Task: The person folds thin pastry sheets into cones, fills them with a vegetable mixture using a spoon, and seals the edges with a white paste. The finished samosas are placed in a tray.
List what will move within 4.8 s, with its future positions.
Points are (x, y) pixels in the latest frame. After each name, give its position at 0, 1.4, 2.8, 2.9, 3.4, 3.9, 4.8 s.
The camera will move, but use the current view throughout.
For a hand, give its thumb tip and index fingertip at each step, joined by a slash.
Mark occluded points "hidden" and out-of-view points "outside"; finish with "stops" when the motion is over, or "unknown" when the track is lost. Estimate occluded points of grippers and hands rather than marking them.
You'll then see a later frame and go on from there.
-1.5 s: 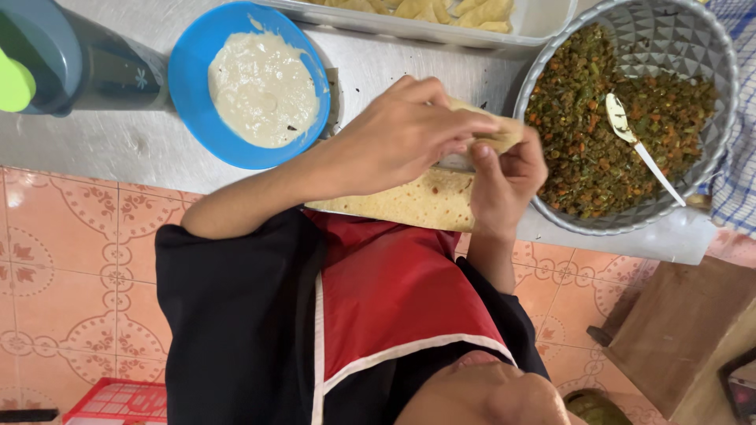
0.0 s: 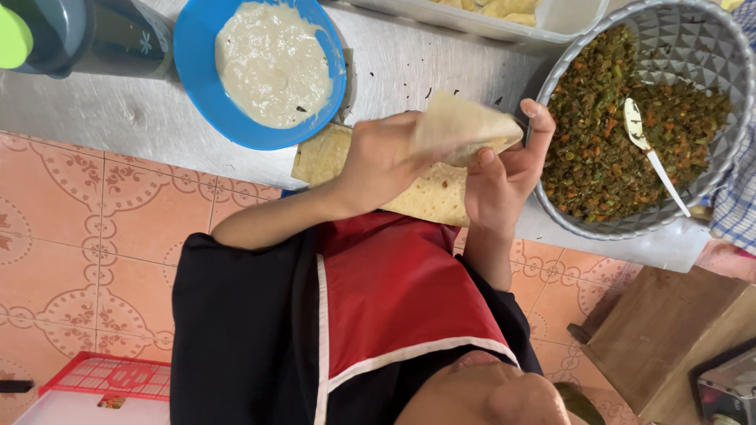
folded triangular samosa: (470, 128) (368, 158) (202, 116) (205, 117) (267, 130) (312, 102) (360, 120)
left hand: (447, 156)/(456, 136) (359, 174)/(350, 125) (229, 130)/(178, 88) (235, 130)/(184, 85) (282, 154)/(260, 80) (328, 129)/(295, 55) (346, 139)/(359, 110)
right hand: (483, 152)/(530, 107) (384, 168)/(399, 118) (259, 122)/(282, 109) (257, 86)/(297, 94) (261, 63)/(272, 92) (332, 187)/(346, 138) (407, 132)/(426, 95)

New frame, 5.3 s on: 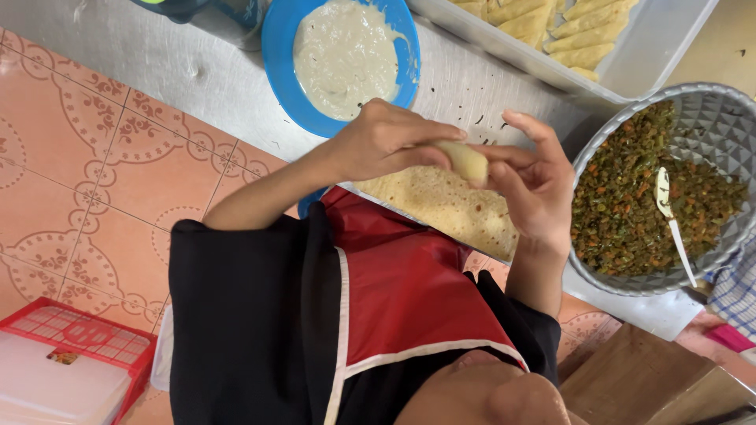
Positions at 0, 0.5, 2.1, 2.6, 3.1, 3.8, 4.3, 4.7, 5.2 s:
thin pastry sheet wrapper: hidden hidden hidden hidden (452, 216) (488, 236) (460, 232) (458, 219) (429, 196)
left hand: (446, 166)/(462, 136) (482, 149)/(484, 141) (509, 81)/(501, 72) (424, 200)/(441, 172) (423, 206)/(445, 173) (468, 255)/(465, 228) (461, 242)/(450, 219) (407, 184)/(416, 172) (416, 182)/(418, 171)
right hand: (491, 164)/(513, 116) (493, 179)/(525, 151) (461, 182)/(466, 175) (458, 196)/(470, 163) (511, 239)/(522, 215) (490, 235)/(513, 221) (467, 225)/(493, 214) (515, 245)/(535, 243) (444, 177)/(484, 149)

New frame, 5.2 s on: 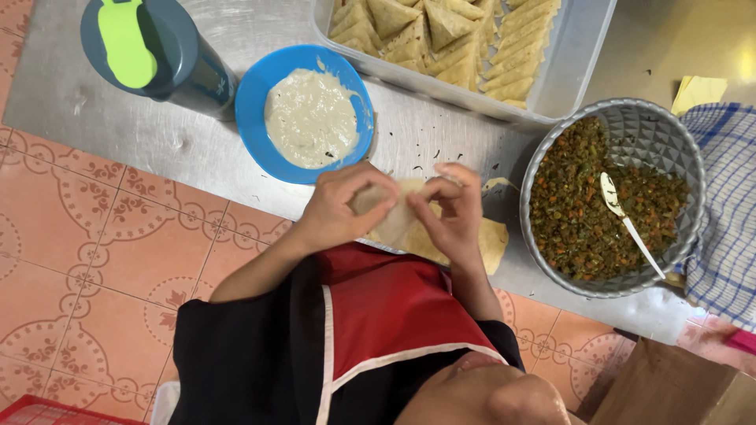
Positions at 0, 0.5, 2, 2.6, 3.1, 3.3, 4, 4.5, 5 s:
thin pastry sheet wrapper: (402, 213) (410, 199) (379, 196) (431, 231) (434, 202) (432, 197) (444, 191) (481, 185) (604, 178)
white plastic spoon: (625, 220) (625, 220) (625, 220) (625, 220) (628, 217) (660, 206) (636, 206) (625, 218) (657, 224)
left hand: (388, 202)/(387, 192) (395, 220)/(398, 172) (330, 214)/(355, 184) (374, 276)/(403, 253) (444, 242)/(459, 190) (444, 233)/(452, 195) (450, 225)/(462, 202) (476, 214)/(488, 185) (566, 186)/(577, 181)
right hand: (413, 195)/(442, 164) (430, 178)/(458, 140) (379, 202)/(403, 175) (404, 246)/(386, 240) (639, 228)/(657, 212) (677, 223)/(684, 210) (666, 215)/(672, 211) (649, 228)/(654, 230) (708, 243)/(699, 242)

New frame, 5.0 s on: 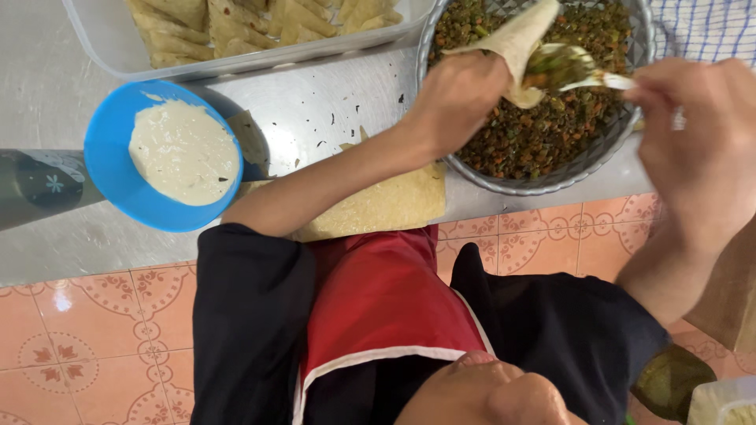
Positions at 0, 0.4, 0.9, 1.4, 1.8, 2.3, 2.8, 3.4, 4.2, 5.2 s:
thin pastry sheet wrapper: (520, 53) (512, 46) (511, 63) (517, 52) (478, 115) (408, 141) (389, 140) (346, 143) (345, 188) (300, 194)
white plastic spoon: (600, 79) (597, 73) (576, 64) (556, 46) stops
left hand: (484, 84)/(491, 73) (506, 104)/(497, 52) (500, 116)/(492, 58) (508, 108)/(506, 45) (432, 166)/(433, 109) (387, 182)/(375, 164) (380, 171)/(385, 148) (368, 193)/(336, 159) (320, 208)/(308, 205) (265, 206)/(257, 186)
right hand: (656, 82)/(644, 86) (639, 93)/(649, 98) (542, 109)/(583, 76) (539, 111)/(560, 78) (490, 154)/(499, 108) (431, 156)/(441, 122) (410, 157)/(428, 115) (383, 174)/(415, 105) (360, 179)/(371, 122) (326, 192)/(316, 139)

